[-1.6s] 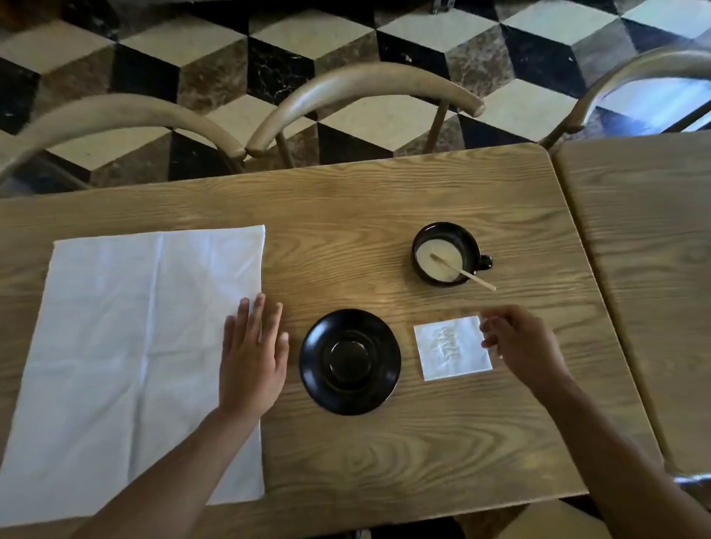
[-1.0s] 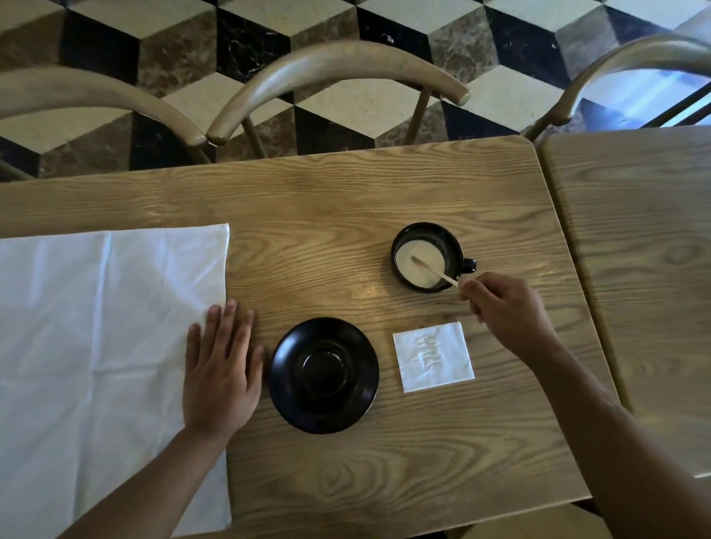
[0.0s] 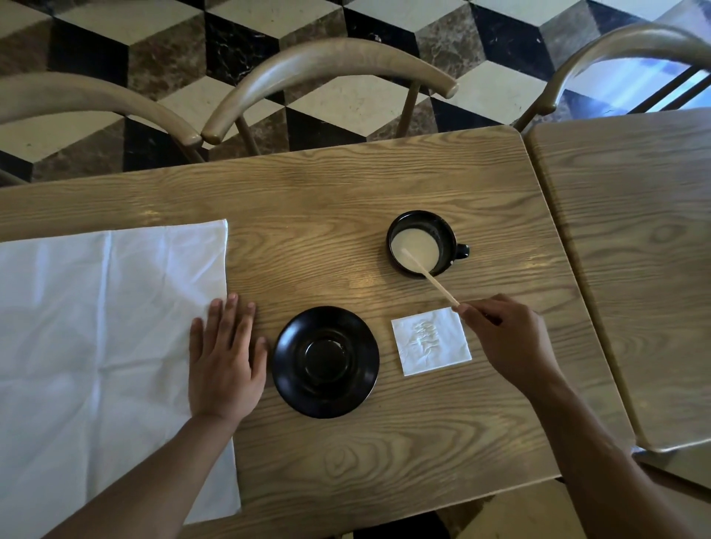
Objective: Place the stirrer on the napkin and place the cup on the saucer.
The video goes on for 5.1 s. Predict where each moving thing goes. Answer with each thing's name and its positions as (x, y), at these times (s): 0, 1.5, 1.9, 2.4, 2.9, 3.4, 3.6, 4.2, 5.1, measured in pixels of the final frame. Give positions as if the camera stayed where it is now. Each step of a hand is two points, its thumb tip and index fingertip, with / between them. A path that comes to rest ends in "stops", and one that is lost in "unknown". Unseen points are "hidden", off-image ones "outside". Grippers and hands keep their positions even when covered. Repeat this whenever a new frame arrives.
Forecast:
wooden stirrer: (432, 280) (440, 370) (440, 371) (442, 388) stops
black cup: (421, 244) (421, 244) (421, 244) (421, 244) (421, 243) (421, 244) (421, 242) (395, 264) (325, 355)
right hand: (463, 306)/(456, 312) (453, 403)/(453, 412) (449, 404)/(453, 414) (485, 290)/(476, 280) (467, 244)/(457, 253) (459, 245)/(459, 262) (459, 249)/(458, 266) (438, 272)/(437, 294) (370, 347)/(380, 368)

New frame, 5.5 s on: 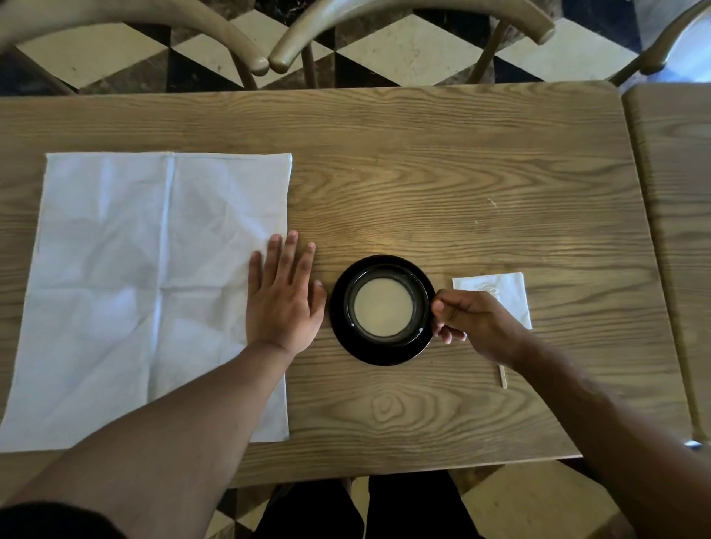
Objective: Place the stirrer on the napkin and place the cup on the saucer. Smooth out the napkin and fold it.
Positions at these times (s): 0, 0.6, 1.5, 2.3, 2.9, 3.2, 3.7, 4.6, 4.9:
left hand: (313, 280)/(303, 244) (313, 280)/(304, 244) (313, 280)/(303, 245) (317, 281)/(305, 243) (306, 416)/(294, 371) (283, 502)/(278, 463) outside (161, 507)/(154, 535) (99, 450)/(90, 471)
right hand: (432, 305)/(437, 327) (433, 306)/(439, 327) (435, 302)/(429, 316) (470, 308)/(455, 300) (429, 422)/(419, 395) (382, 490)/(377, 469) outside/(339, 528) (265, 462)/(273, 462) (200, 423)/(209, 430)

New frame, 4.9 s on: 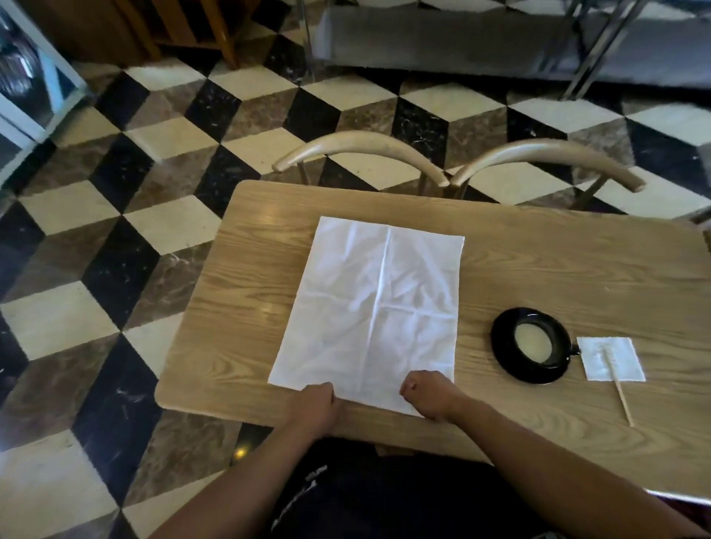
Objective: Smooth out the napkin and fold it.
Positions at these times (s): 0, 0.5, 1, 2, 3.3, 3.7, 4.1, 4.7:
left hand: (335, 394)/(328, 407) (301, 335)/(291, 343) (328, 259)/(329, 242) (334, 247)/(324, 223) (332, 249)/(322, 223) (333, 246)/(322, 222) (330, 260)/(325, 234) (320, 279)/(317, 257)
right hand: (408, 388)/(407, 398) (366, 340)/(360, 344) (345, 261)/(353, 245) (352, 242)/(369, 222) (341, 253)/(357, 236) (418, 261)/(439, 243) (405, 256)/(422, 240) (330, 276)/(338, 257)

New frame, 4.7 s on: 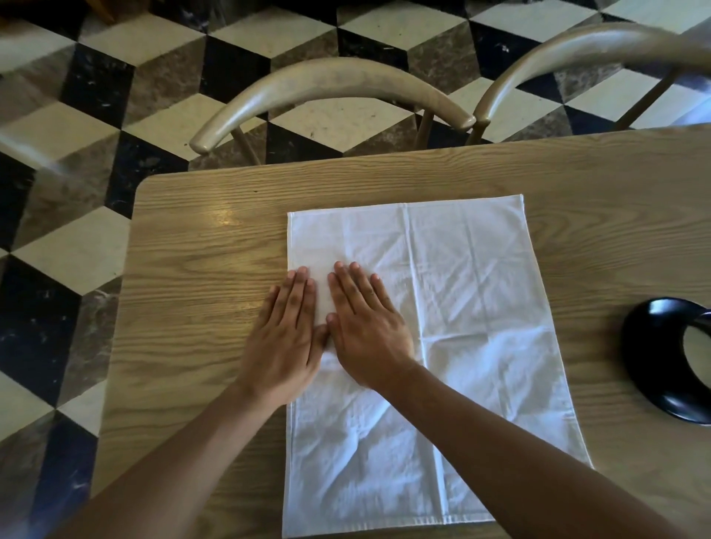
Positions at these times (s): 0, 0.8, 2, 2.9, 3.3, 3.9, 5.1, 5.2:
left hand: (322, 322)/(305, 282) (327, 328)/(303, 280) (328, 328)/(305, 281) (333, 374)/(320, 322) (335, 413)/(320, 361) (335, 411)/(319, 358) stops
right hand: (336, 313)/(339, 275) (480, 296)/(503, 254) (414, 316)/(431, 271) (424, 346)/(440, 300) (320, 394)/(328, 345) (326, 397)/(343, 344) (419, 381)/(434, 331) (367, 393)/(376, 340)

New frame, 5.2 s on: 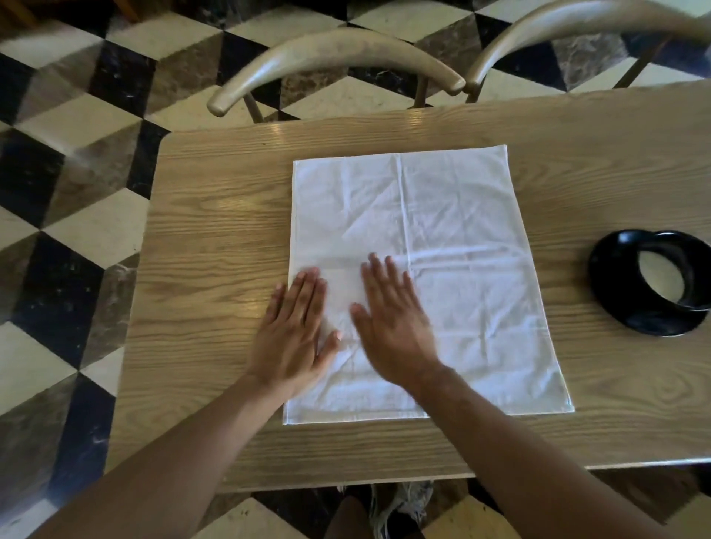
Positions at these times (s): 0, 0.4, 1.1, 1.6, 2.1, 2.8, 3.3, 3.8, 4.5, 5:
left hand: (331, 327)/(316, 281) (332, 330)/(315, 281) (333, 331)/(316, 281) (321, 373)/(314, 325) (318, 381)/(306, 332) (319, 382)/(307, 332) (320, 381)/(307, 332) (320, 384)/(306, 333) (324, 461)/(306, 426) (288, 508)/(300, 487)
right hand: (356, 302)/(366, 264) (362, 316)/(373, 277) (481, 306)/(498, 265) (329, 359)/(341, 313) (377, 378)/(395, 328) (410, 358)/(435, 313) (357, 379)/(366, 334) (483, 370)/(499, 323) (549, 428)/(547, 386) (577, 481)/(559, 448)

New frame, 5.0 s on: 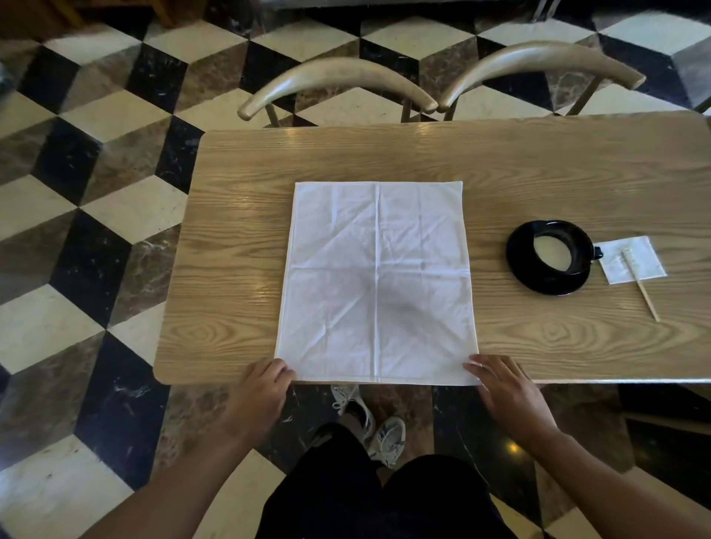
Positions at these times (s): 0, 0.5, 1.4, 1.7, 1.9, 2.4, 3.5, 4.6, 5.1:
large white cloth napkin: (377, 272) (375, 271) (375, 256) (377, 245) (376, 242) (377, 235) (377, 232) (381, 241) (382, 240)
left hand: (279, 389)/(288, 381) (268, 384)/(274, 381) (273, 264)/(276, 258) (277, 246)/(273, 237) (276, 230)/(275, 220) (289, 193)/(290, 186) (291, 184)/(285, 180) (315, 216)/(302, 189) (318, 214)/(304, 189)
right hand: (481, 391)/(471, 368) (482, 375)/(476, 366) (486, 275)/(485, 278) (483, 241)/(483, 242) (478, 215)/(475, 221) (468, 188)/(467, 194) (453, 182)/(457, 184) (365, 208)/(379, 185) (422, 203)/(443, 181)

